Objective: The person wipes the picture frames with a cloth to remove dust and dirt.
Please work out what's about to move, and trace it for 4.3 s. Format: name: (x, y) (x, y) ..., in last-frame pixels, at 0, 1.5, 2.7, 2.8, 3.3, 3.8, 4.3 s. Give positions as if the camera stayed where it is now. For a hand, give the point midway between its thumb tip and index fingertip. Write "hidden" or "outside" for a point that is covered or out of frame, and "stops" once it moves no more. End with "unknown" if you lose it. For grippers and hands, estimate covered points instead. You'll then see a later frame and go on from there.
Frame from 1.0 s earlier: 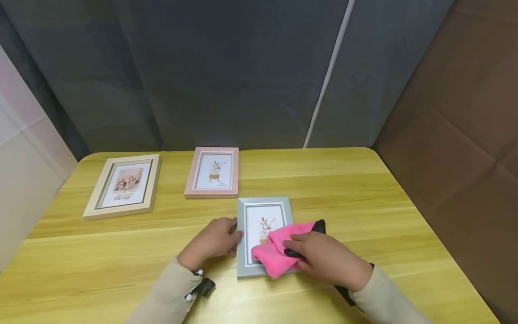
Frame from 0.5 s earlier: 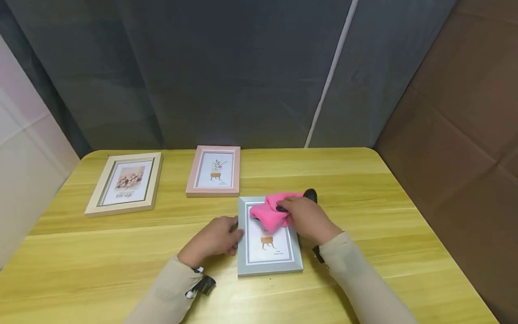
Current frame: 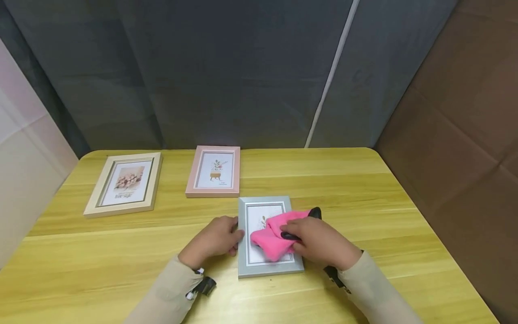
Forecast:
pink cleaning cloth: (278, 234) (280, 250) (275, 190) (273, 197) (267, 200) (250, 206) (278, 198)
left hand: (234, 232) (234, 229) (236, 241) (236, 246) (240, 249) (245, 240) (241, 251)
right hand: (274, 236) (276, 249) (273, 190) (270, 196) (262, 200) (243, 207) (275, 197)

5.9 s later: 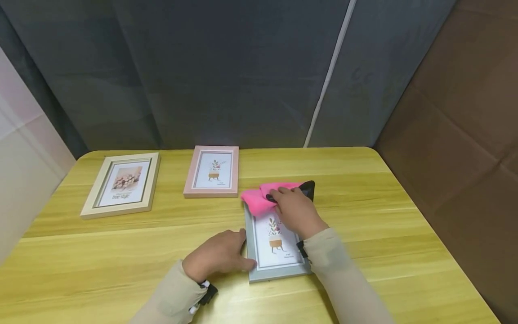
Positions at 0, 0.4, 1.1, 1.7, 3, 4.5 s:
pink cleaning cloth: (265, 198) (256, 204) (269, 200) (254, 205) (246, 208) (253, 204)
right hand: (261, 198) (253, 205) (268, 199) (251, 206) (242, 209) (248, 204)

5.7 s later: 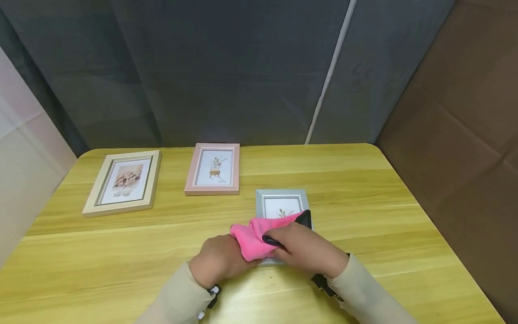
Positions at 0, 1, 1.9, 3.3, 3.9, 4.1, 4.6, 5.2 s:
pink cleaning cloth: (261, 235) (257, 212) (257, 206) (254, 209) (256, 216) (258, 232) (257, 216) (255, 209)
left hand: (243, 252) (247, 245) (248, 243) (249, 241) (249, 242) (244, 242) (247, 244) (249, 241)
right hand: (258, 246) (253, 217) (253, 209) (253, 212) (256, 223) (259, 239) (255, 216) (253, 214)

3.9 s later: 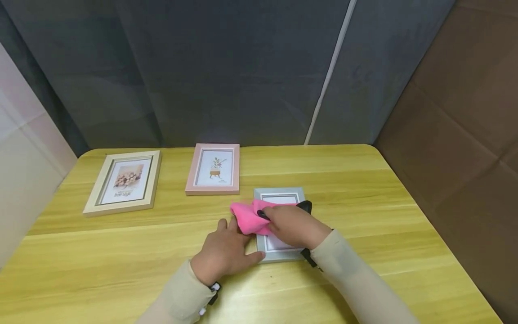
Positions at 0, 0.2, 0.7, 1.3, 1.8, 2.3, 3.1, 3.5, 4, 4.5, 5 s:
pink cleaning cloth: (256, 216) (258, 232) (257, 215) (255, 209) (260, 230) (273, 208) (263, 232) (280, 224) (266, 230) (276, 225) (276, 226)
light blue picture frame: (284, 223) (283, 224) (285, 224) (285, 223) (284, 225) (284, 226) (270, 207) stops
left hand: (249, 241) (244, 242) (247, 243) (249, 241) (248, 244) (249, 234) (232, 224) stops
right hand: (256, 223) (259, 238) (255, 216) (253, 214) (265, 234) (274, 214) (260, 234) (275, 227) (262, 231) (272, 228) (273, 227)

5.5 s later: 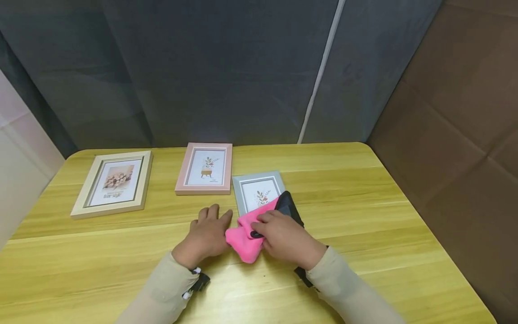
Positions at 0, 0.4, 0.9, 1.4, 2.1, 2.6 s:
pink cleaning cloth: (253, 230) (264, 227) (267, 229) (261, 229) (339, 189) (365, 198)
right hand: (248, 229) (262, 229) (263, 229) (257, 230) (336, 191) (360, 200)

